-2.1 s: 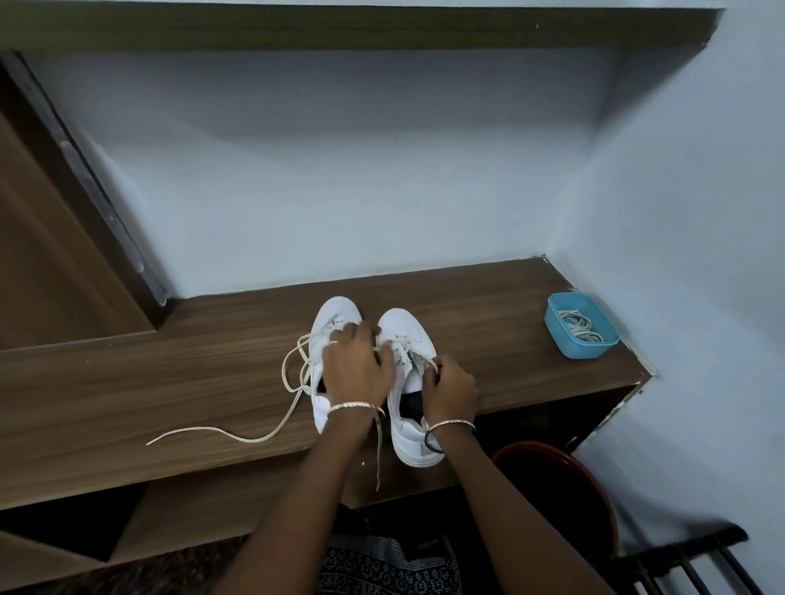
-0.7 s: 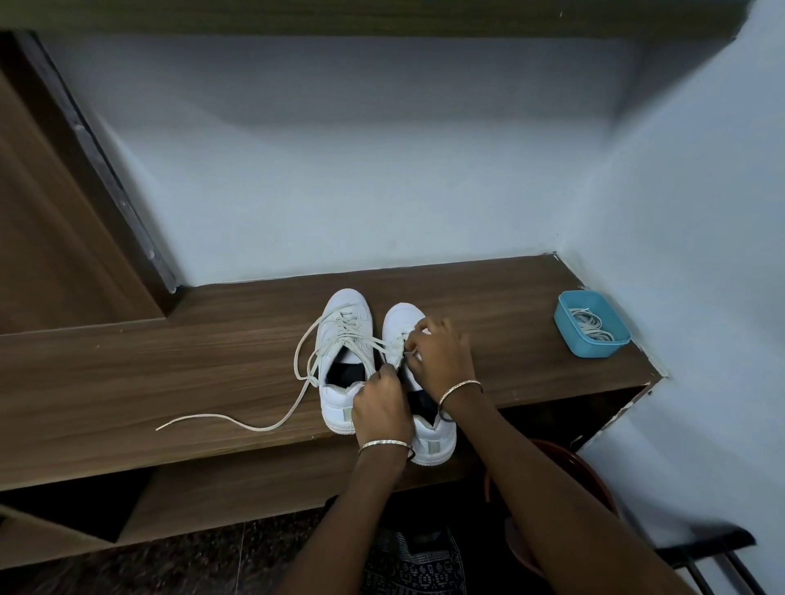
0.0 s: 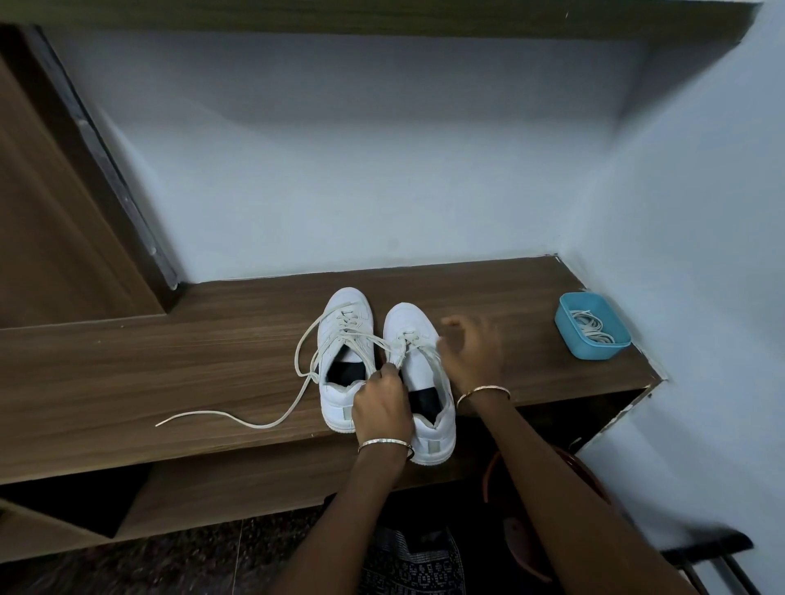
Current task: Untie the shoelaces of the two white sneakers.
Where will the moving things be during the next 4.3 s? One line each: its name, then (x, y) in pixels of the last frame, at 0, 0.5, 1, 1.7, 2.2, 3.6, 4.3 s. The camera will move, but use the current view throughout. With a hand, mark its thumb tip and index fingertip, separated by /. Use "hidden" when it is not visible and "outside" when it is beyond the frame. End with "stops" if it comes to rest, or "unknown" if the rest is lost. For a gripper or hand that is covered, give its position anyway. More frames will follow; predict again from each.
white shoelace: (413, 343) (422, 341) (415, 344) (460, 340) (477, 356) (442, 339) (432, 344)
left hand: (386, 384)/(394, 381) (386, 385)/(394, 381) (385, 385)/(393, 379) (384, 385)/(392, 383) (403, 346)/(391, 358) (405, 316)/(408, 316) (388, 310)/(387, 310)
right hand: (440, 341)/(441, 330) (459, 327)/(456, 331) (417, 353)/(416, 339) (518, 349)/(516, 359) (430, 360)/(432, 356) (443, 362)/(443, 360) (442, 363)/(442, 363)

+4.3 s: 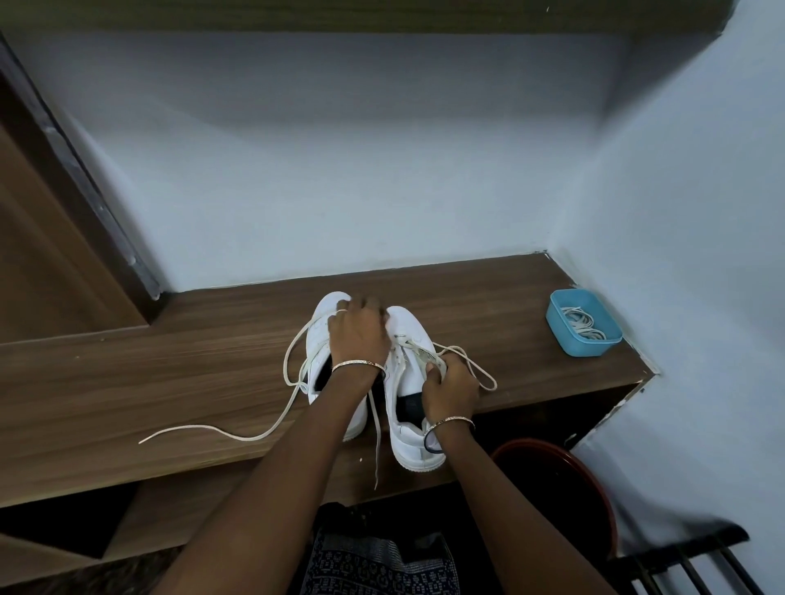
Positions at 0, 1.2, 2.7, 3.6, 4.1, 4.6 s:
white shoelace: (423, 347) (395, 343) (408, 345) (370, 342) (361, 343) (372, 341)
left hand: (377, 314)/(376, 314) (345, 300)/(343, 314) (378, 332)/(382, 337) (282, 298)/(266, 293) (408, 360)/(390, 354) (389, 363)/(384, 364)
right hand: (433, 366)/(433, 366) (435, 367)/(435, 365) (432, 367)/(430, 367) (432, 367)/(432, 367) (421, 360)/(419, 350) (406, 342)/(402, 341)

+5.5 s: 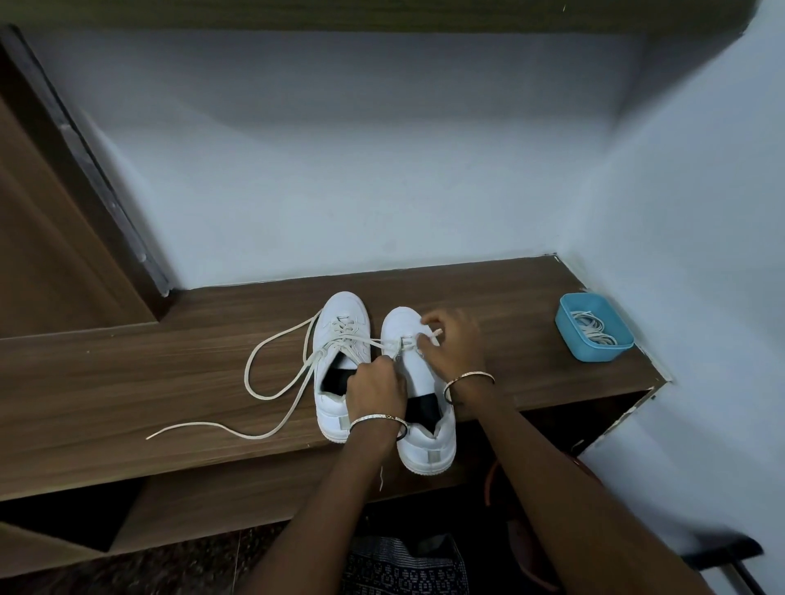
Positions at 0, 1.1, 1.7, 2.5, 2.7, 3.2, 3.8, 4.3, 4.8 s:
white shoelace: (386, 342) (384, 343) (445, 346) (456, 345) (455, 347) (459, 358) (398, 339) (391, 343) (389, 327)
left hand: (391, 368)/(385, 371) (386, 368)/(383, 372) (389, 368)/(385, 372) (388, 367)/(385, 374) (391, 366)/(386, 373) (376, 339)/(377, 340) (342, 301)/(348, 304) (376, 338)/(362, 338) (364, 278)/(370, 292)
right hand: (421, 339)/(421, 330) (410, 343)/(410, 347) (506, 339)/(505, 335) (514, 327)/(502, 331) (489, 339)/(487, 336) (412, 356)/(417, 355) (432, 366)/(425, 349) stops

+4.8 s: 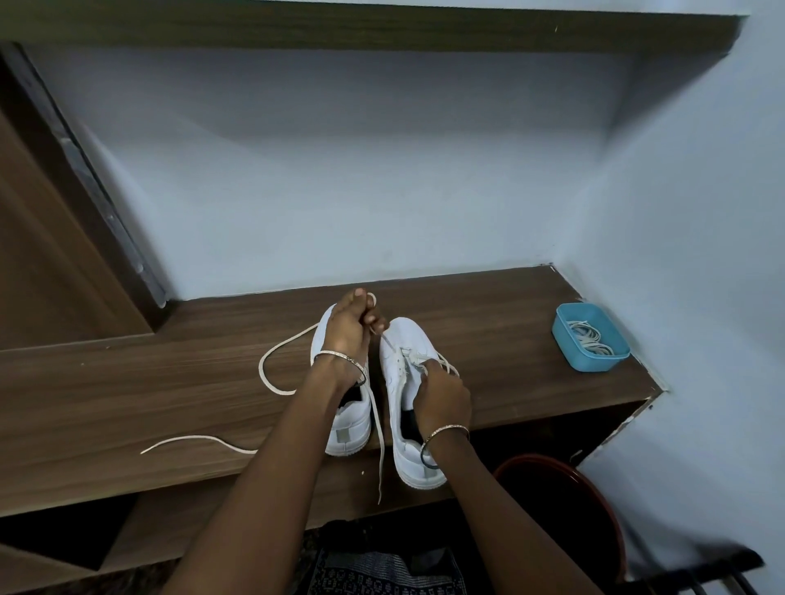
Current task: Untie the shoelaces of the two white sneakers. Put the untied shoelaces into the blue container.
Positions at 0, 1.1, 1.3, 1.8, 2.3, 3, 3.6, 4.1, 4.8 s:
white shoelace: (388, 339) (363, 302) (355, 289) (365, 270) (380, 353) (388, 334) (417, 339) (563, 366) (724, 391)
left hand: (362, 289)/(368, 304) (343, 265)/(332, 289) (333, 240)/(320, 274) (333, 208)/(333, 244) (405, 429)/(386, 403) (365, 316)/(371, 347) (371, 282)/(383, 288) (540, 351)/(545, 358) (655, 431)/(653, 432)
right hand: (430, 376)/(423, 362) (432, 379)/(424, 362) (430, 379)/(423, 362) (380, 337)/(387, 343) (385, 336)/(373, 345) (397, 324)/(390, 332) (434, 321)/(405, 360) (570, 287)/(548, 308) outside/(761, 312)

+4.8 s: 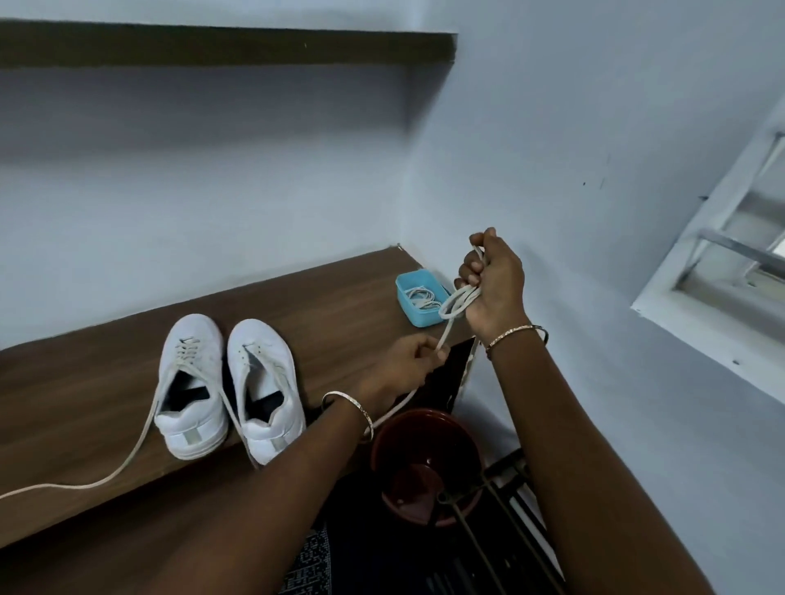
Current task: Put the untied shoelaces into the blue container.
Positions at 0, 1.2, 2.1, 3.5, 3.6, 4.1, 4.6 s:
white shoelace: (456, 307) (408, 468) hidden hidden hidden hidden hidden
white shoelace: (152, 411) (152, 411) (152, 411) (203, 355) stops
dark red bucket: (427, 467) (427, 470) (442, 441) stops
left hand: (442, 352)/(446, 354) (411, 410)/(419, 407) (180, 377)/(200, 367) (168, 355)/(173, 356) (167, 360)/(173, 357) (168, 367)/(169, 366) (166, 364)/(163, 369)
right hand: (487, 234)/(472, 246) (453, 399)/(459, 408) (249, 358)/(238, 363) (191, 356)/(190, 359) (198, 354)/(192, 359) (179, 360)/(179, 354) (197, 345)/(200, 350)

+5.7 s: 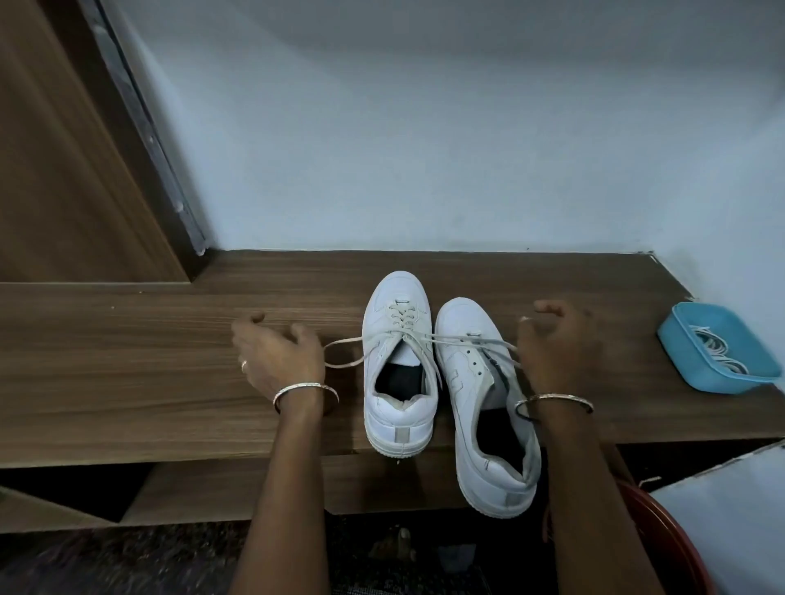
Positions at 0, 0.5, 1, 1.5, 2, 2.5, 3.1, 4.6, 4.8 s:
white shoelace: (402, 335) (405, 335) (400, 323) (403, 326) (404, 327) (379, 317) (343, 331) (298, 354) (297, 353)
left hand: (293, 326)/(268, 318) (398, 337)/(389, 335) (291, 322)/(284, 325) (399, 337)/(405, 325) (407, 334)/(399, 329) (350, 302)/(352, 296) (293, 331)/(292, 310) (389, 348)/(378, 345) (384, 338)/(371, 340)
right hand: (525, 322)/(529, 311) (416, 343)/(428, 343) (468, 314)/(466, 315) (400, 353)/(419, 340) (424, 340)/(431, 343) (428, 344)/(435, 338) (434, 343)/(437, 336) (409, 327)/(404, 322) (410, 323)/(410, 324)

